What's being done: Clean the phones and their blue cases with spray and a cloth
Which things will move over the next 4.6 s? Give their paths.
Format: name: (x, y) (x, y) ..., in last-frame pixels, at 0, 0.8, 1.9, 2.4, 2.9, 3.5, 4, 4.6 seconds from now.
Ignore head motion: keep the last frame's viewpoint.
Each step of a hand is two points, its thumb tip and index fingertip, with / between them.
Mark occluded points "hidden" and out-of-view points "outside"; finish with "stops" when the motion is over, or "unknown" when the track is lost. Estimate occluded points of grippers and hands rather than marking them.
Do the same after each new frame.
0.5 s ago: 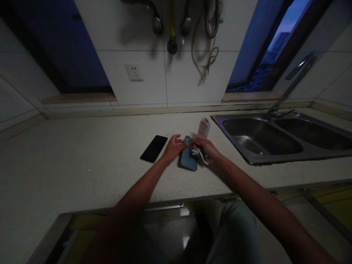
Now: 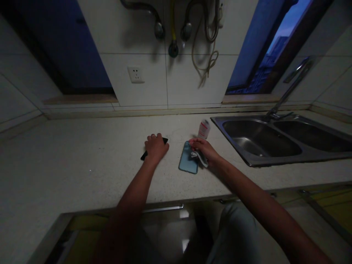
white phone with black screen: (154, 149) (166, 146) (170, 147) (170, 148) (166, 142) stops
small white wipe cloth: (199, 157) (199, 158) (177, 136) (166, 135) (162, 168) (166, 132) (167, 153) (169, 131)
left hand: (167, 143)/(161, 137) (173, 136)/(170, 139) (157, 129)/(176, 134) (158, 128)/(175, 133) (154, 130)/(171, 132) stops
right hand: (190, 144)/(190, 143) (188, 146)/(189, 146) (180, 137)/(179, 128) (171, 132)/(168, 132) (168, 166)/(165, 169) (170, 132)/(166, 132) (170, 154)/(168, 158) (173, 134)/(171, 135)

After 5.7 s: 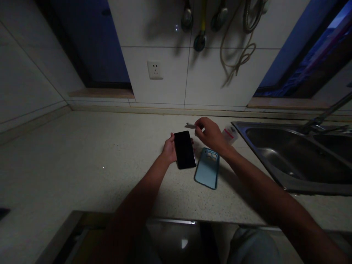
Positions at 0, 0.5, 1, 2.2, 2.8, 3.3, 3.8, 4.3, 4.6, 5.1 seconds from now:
white phone with black screen: (184, 150) (183, 144) (185, 151) (186, 151) (184, 151) (181, 152) (181, 153) (180, 148) (176, 148) (177, 148)
small white wipe cloth: (190, 126) (176, 161) (193, 132) (181, 156) (190, 129) (181, 135) (179, 146) (179, 175) (179, 184) (176, 177)
right hand: (196, 129)/(193, 128) (182, 163)/(180, 166) (197, 129)/(194, 130) (187, 156)/(185, 158) (193, 131)/(192, 132) (186, 137)/(184, 138) (184, 149)/(183, 150) (186, 176)/(185, 180) (187, 178)/(185, 182) (182, 170)/(176, 173)

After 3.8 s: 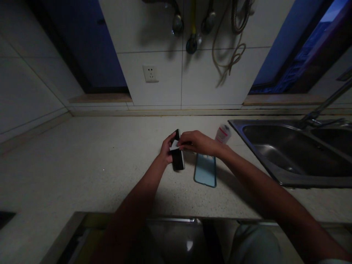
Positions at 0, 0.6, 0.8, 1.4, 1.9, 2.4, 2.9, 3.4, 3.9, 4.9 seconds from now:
small white wipe cloth: (175, 146) (175, 174) (175, 182) (172, 176) (176, 172) (187, 137) (179, 136) (173, 166) (181, 132) (184, 134)
left hand: (176, 134)/(179, 137) (176, 133)/(185, 136) (173, 131)/(183, 135) (170, 135)/(182, 135) (182, 135)/(186, 135) (176, 136)/(184, 131) (173, 139)/(184, 130) (172, 138)/(184, 127) (174, 132)/(185, 133) (170, 130)/(186, 129)
right hand: (180, 149)/(179, 150) (182, 174)/(181, 178) (183, 176)/(181, 180) (179, 168)/(173, 172) (182, 162)/(173, 164) (190, 136)/(187, 134) (185, 140)/(183, 139) (180, 162)/(178, 165) (185, 134)/(180, 133) (190, 132)/(182, 131)

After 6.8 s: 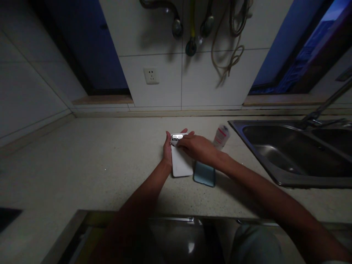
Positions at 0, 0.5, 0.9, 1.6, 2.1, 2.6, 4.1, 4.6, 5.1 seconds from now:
blue cartoon phone case: (205, 172) (205, 172) (205, 172) (205, 172) (203, 171) (207, 159) (197, 164) (197, 161) (194, 156)
white phone with black screen: (181, 156) (178, 150) (179, 153) (190, 157) (187, 159) (194, 160) (195, 161) (195, 159) (192, 155)
small white wipe cloth: (175, 143) (177, 159) (206, 157) (217, 169) (210, 167) (206, 163) stops
left hand: (168, 130)/(186, 130) (164, 130)/(181, 130) (169, 133)/(182, 131) (189, 139)/(186, 138) (191, 141)/(187, 143) (193, 141)/(188, 143) (190, 138)/(189, 134) (191, 135)/(193, 139) (184, 134)/(185, 139)
right hand: (183, 146)/(179, 147) (185, 160)/(178, 162) (209, 152)/(207, 154) (212, 161)/(215, 166) (202, 155)/(206, 161) (201, 152)/(203, 158) (197, 155)/(198, 157) (198, 155)/(200, 155) (193, 168)/(192, 160)

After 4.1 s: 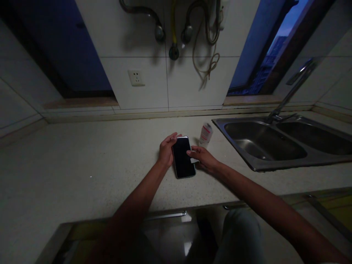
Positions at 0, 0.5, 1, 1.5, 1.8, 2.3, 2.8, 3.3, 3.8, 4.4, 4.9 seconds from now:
blue cartoon phone case: (184, 157) (184, 155) (181, 152) (178, 147) (181, 146) (178, 154) (175, 157) (176, 159) stops
white phone with black screen: (183, 157) (183, 155) (180, 152) (178, 147) (181, 147) (178, 154) (175, 157) (176, 158) stops
small white wipe cloth: (194, 158) (194, 158) (193, 157) (192, 156) (194, 154) (194, 153) (201, 148) (189, 155) (192, 157) stops
left hand: (178, 137)/(177, 134) (178, 134)/(180, 137) (172, 134)/(174, 138) (163, 132)/(167, 135) (167, 132)/(171, 134) (172, 138)/(170, 141) (171, 142)/(171, 144) (169, 144)/(167, 149) (169, 143)/(164, 147) (156, 139)/(157, 144) (172, 144)/(162, 146)
right hand: (185, 152)/(186, 154) (186, 152)/(188, 152) (182, 164)/(181, 158) (182, 164)/(185, 154) (184, 163)/(185, 155) (184, 155)/(185, 155) (192, 148)/(198, 147) (187, 159)/(189, 164) (182, 169)/(185, 173) (197, 145)/(201, 155) (191, 147)/(196, 155)

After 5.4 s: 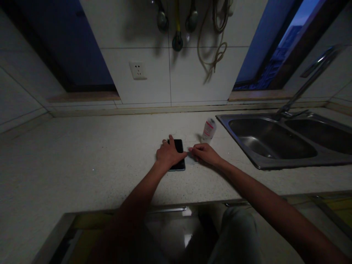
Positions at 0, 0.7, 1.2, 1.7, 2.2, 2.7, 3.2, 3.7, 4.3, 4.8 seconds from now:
blue cartoon phone case: (178, 157) (171, 145) (172, 141) (168, 138) (179, 145) (179, 146) (177, 146) (179, 147) (183, 139) (187, 137)
white phone with black screen: (178, 153) (171, 142) (172, 140) (168, 137) (178, 145) (178, 146) (177, 146) (178, 146) (181, 137) (184, 137)
left hand: (187, 152)/(169, 135) (179, 144)/(166, 133) (178, 141)/(163, 128) (175, 135)/(159, 127) (185, 138)/(172, 133) (178, 132)/(173, 130) (171, 131)/(169, 134) (165, 129)/(174, 139) (188, 136)/(176, 132) (193, 147)/(184, 133)
right hand: (188, 148)/(196, 158) (188, 148)/(196, 157) (189, 150)/(196, 159) (188, 151)/(196, 160) (188, 156)/(186, 157) (186, 161)/(181, 153) (187, 151)/(179, 146) (188, 151)/(179, 145) (189, 148)/(184, 141) (190, 153)/(186, 143)

